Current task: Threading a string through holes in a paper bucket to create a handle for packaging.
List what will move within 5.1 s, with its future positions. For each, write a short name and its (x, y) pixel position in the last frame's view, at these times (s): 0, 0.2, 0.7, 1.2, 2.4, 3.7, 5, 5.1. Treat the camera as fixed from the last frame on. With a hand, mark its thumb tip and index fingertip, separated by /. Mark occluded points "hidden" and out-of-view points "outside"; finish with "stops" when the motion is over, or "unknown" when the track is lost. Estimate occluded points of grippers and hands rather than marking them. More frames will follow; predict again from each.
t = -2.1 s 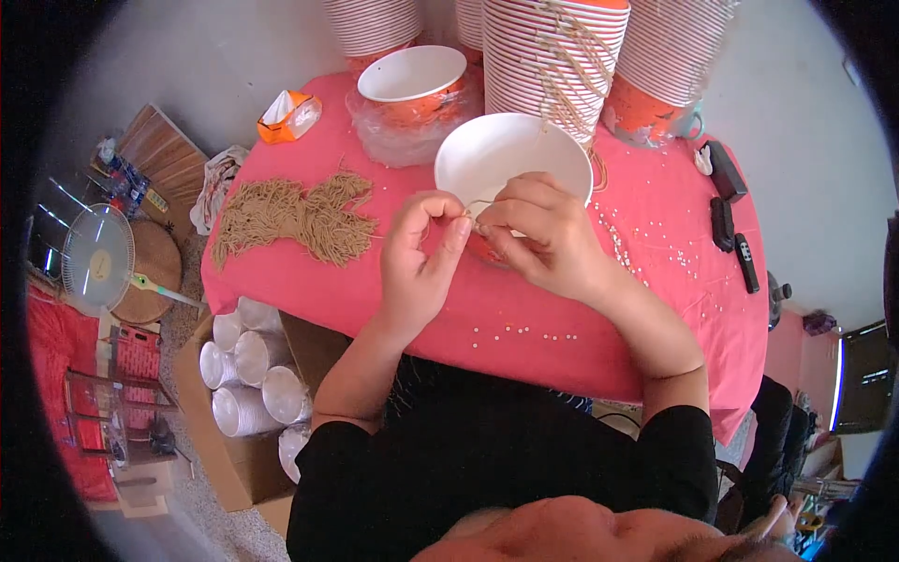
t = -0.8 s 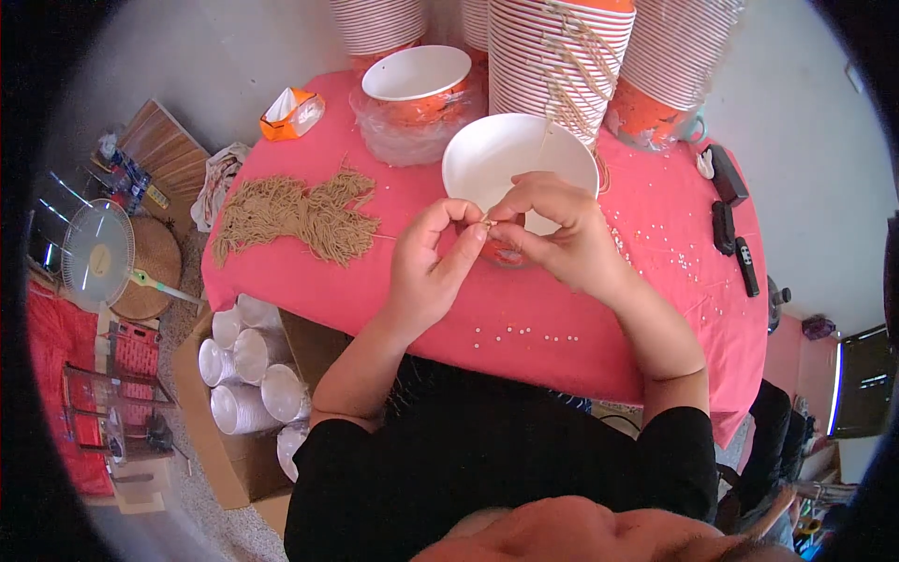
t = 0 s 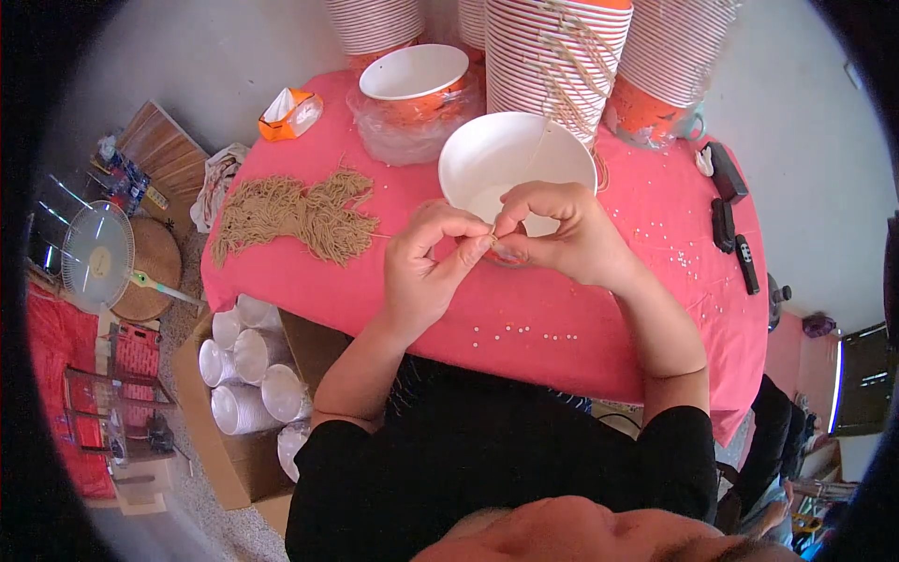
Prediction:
piece of tan twine: (493, 232) (495, 231) (493, 230) (497, 229) (491, 225) (499, 216) (491, 208) (490, 208)
left hand: (486, 241)/(480, 235) (488, 241)/(480, 235) (485, 243)/(479, 234) (490, 238)/(485, 231) (485, 234)/(472, 226) (482, 246)/(478, 240) (461, 228)/(466, 224) (457, 226)/(463, 223)

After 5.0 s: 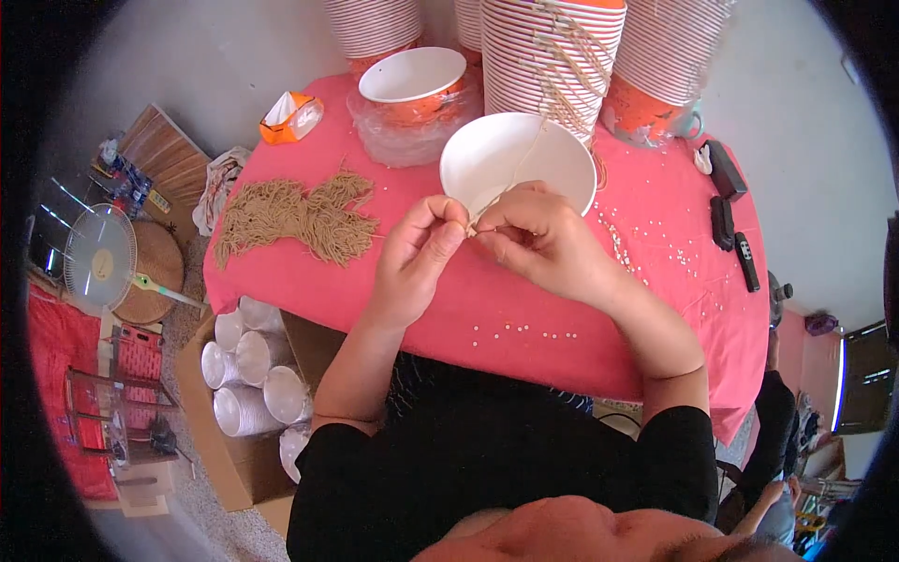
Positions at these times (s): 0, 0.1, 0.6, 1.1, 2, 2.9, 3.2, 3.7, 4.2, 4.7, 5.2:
orange paper bucket with white inside: (517, 177) (517, 177) (517, 177) (517, 177) (517, 177) (517, 177) (521, 201) (529, 204) (512, 195) (539, 202) hidden
piece of tan twine: (489, 207) (488, 206) (487, 206) (487, 211) (487, 214) (500, 238) (501, 234) (543, 193) (575, 189) hidden hidden
left hand: (459, 226)/(464, 223) (455, 225)/(462, 222) (450, 224)/(460, 222) (448, 226)/(455, 221) (464, 239)/(446, 203) (472, 252)/(472, 233) (483, 253)/(476, 243) (479, 249)/(473, 240) (442, 224)/(428, 213) (432, 156)/(453, 150) (485, 213)/(487, 207)
right hand: (485, 242)/(485, 233) (486, 243)/(487, 232) (496, 251)/(494, 243) (493, 261)/(486, 246) (492, 262)/(488, 251) (520, 249)/(517, 235) (529, 235)/(528, 223) (612, 149)/(610, 142) (614, 205)/(618, 196) (607, 221)/(603, 168) unknown

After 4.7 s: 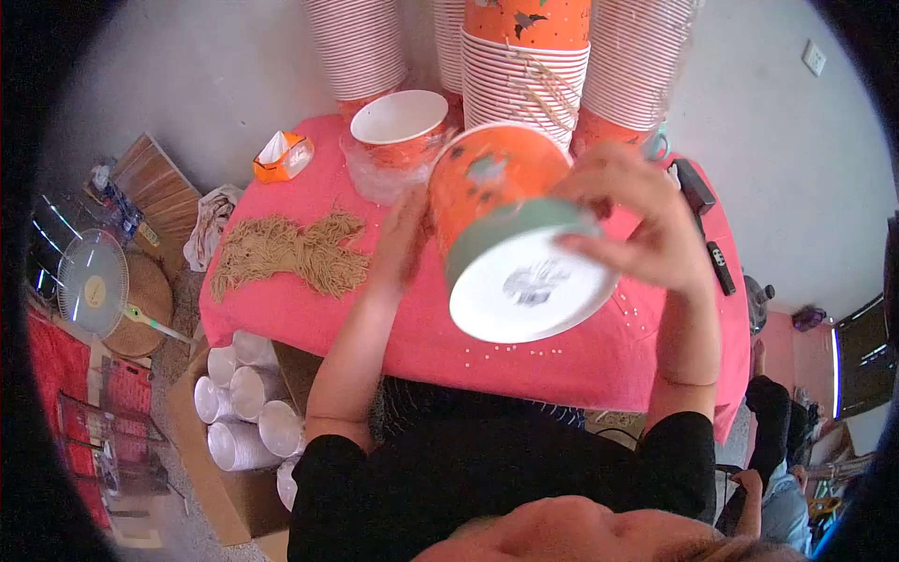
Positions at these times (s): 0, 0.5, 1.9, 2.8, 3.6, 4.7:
orange paper bucket with white inside: (517, 229) hidden (530, 5) (525, 22) stops
left hand: (421, 193)/(439, 188) (470, 245)/(471, 239) (479, 262)/(476, 259) (474, 265)/(469, 262) (479, 257)/(476, 255) (443, 226)/(429, 199)

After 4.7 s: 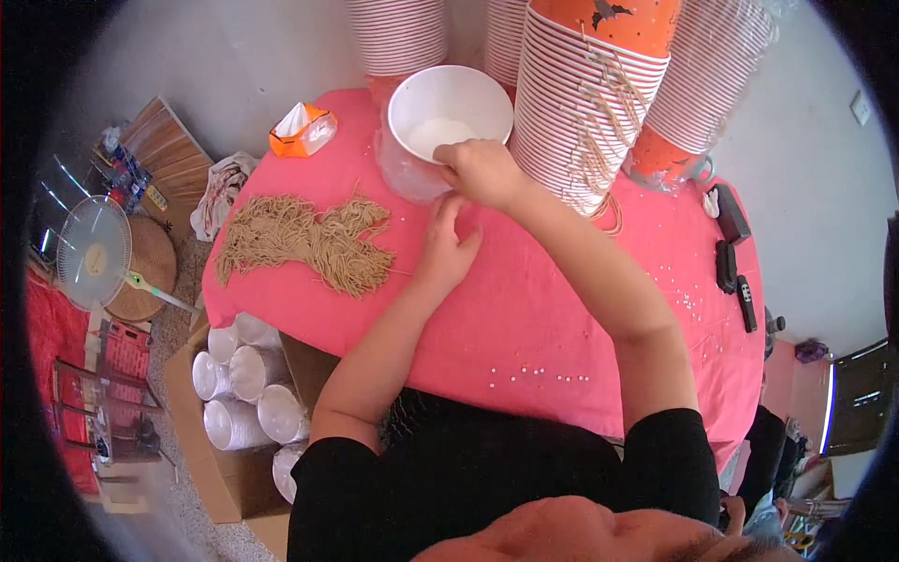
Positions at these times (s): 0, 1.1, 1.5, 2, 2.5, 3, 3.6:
orange paper bucket with white inside: (447, 121) (448, 132) (450, 135) (445, 125) (459, 111) (537, 240) (546, 241)
left hand: (477, 228)/(464, 197) (479, 231)/(458, 192) (479, 233)/(456, 194) (475, 224)/(448, 187) (466, 221)/(446, 189) (442, 208)/(424, 177) (448, 209)/(445, 190)
right hand: (446, 173)/(450, 166) (433, 197)/(445, 191) (436, 201)/(442, 193) (446, 185)/(451, 176) (497, 189)/(488, 168) (570, 307)/(564, 291) (533, 310)/(537, 291)

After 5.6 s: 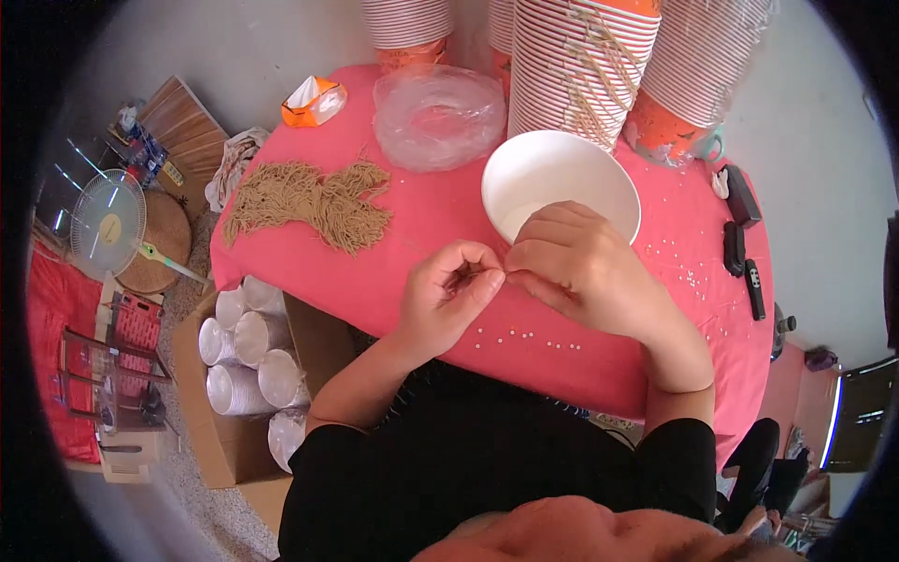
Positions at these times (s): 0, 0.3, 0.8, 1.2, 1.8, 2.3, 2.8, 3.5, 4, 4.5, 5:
orange paper bucket with white inside: (559, 198) (559, 198) (559, 198) (563, 204) (568, 207) (570, 209) (570, 212) (583, 222) stops
piece of tan twine: (503, 271) (506, 275) (505, 276) (476, 247) (492, 239) (491, 242) (492, 246) (505, 249) (548, 220) (553, 240) (538, 256)
left hand: (498, 275)/(495, 271) (500, 280)/(496, 271) (499, 280)/(493, 277) (479, 251)/(471, 248) (503, 247)/(497, 240) (508, 247)/(502, 240) (510, 248)/(506, 240) (515, 254)/(513, 248) (477, 241)/(476, 235) (451, 264)/(462, 258) (482, 270)/(497, 255)
right hand: (524, 287)/(519, 264) (527, 283)/(527, 269) (527, 284)/(522, 268) (535, 259)/(529, 228) (577, 264)/(560, 243) (578, 271)/(556, 246) (574, 279)/(557, 255) (541, 252)/(542, 248) (672, 150)/(659, 140) (850, 208)/(846, 179) (595, 249)/(591, 241)

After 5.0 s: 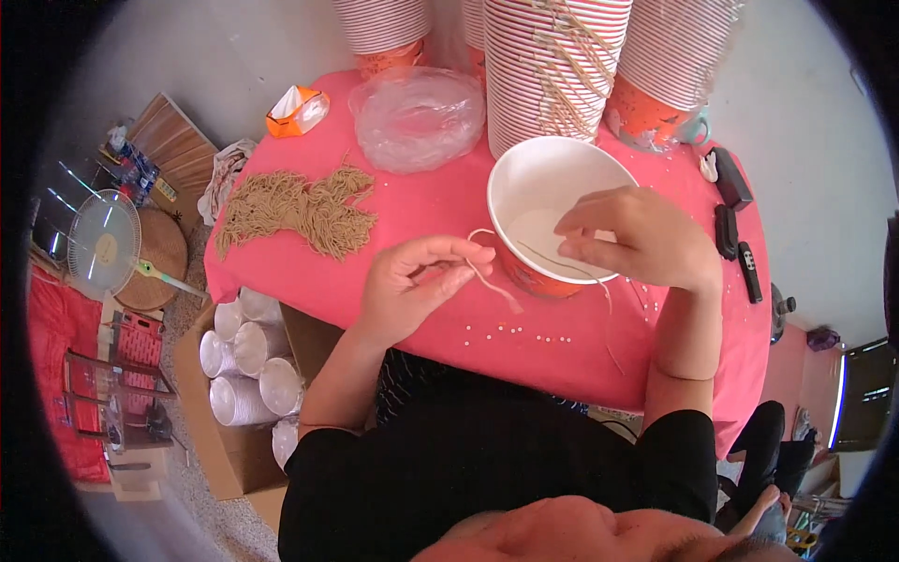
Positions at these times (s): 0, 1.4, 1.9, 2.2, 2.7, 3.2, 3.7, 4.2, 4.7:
piece of tan twine: (520, 250) (498, 233) (498, 225) (499, 234) (512, 244) (510, 246) (528, 227) (520, 235) (495, 244)
left hand: (463, 268)/(477, 252) (456, 231)/(457, 225) (458, 235)/(460, 231) (476, 237)/(473, 211) (505, 254)/(508, 233) (508, 250)/(508, 244) (515, 234)/(514, 222) (512, 238)/(518, 236) (495, 228)/(506, 224)
right hand: (577, 240)/(573, 232) (522, 248)/(510, 212) (539, 221)/(542, 218) (537, 224)/(542, 222) (526, 243)/(531, 237) (528, 240)/(529, 234) (538, 229)/(523, 216) (546, 192)/(537, 175) (526, 224)/(524, 212)

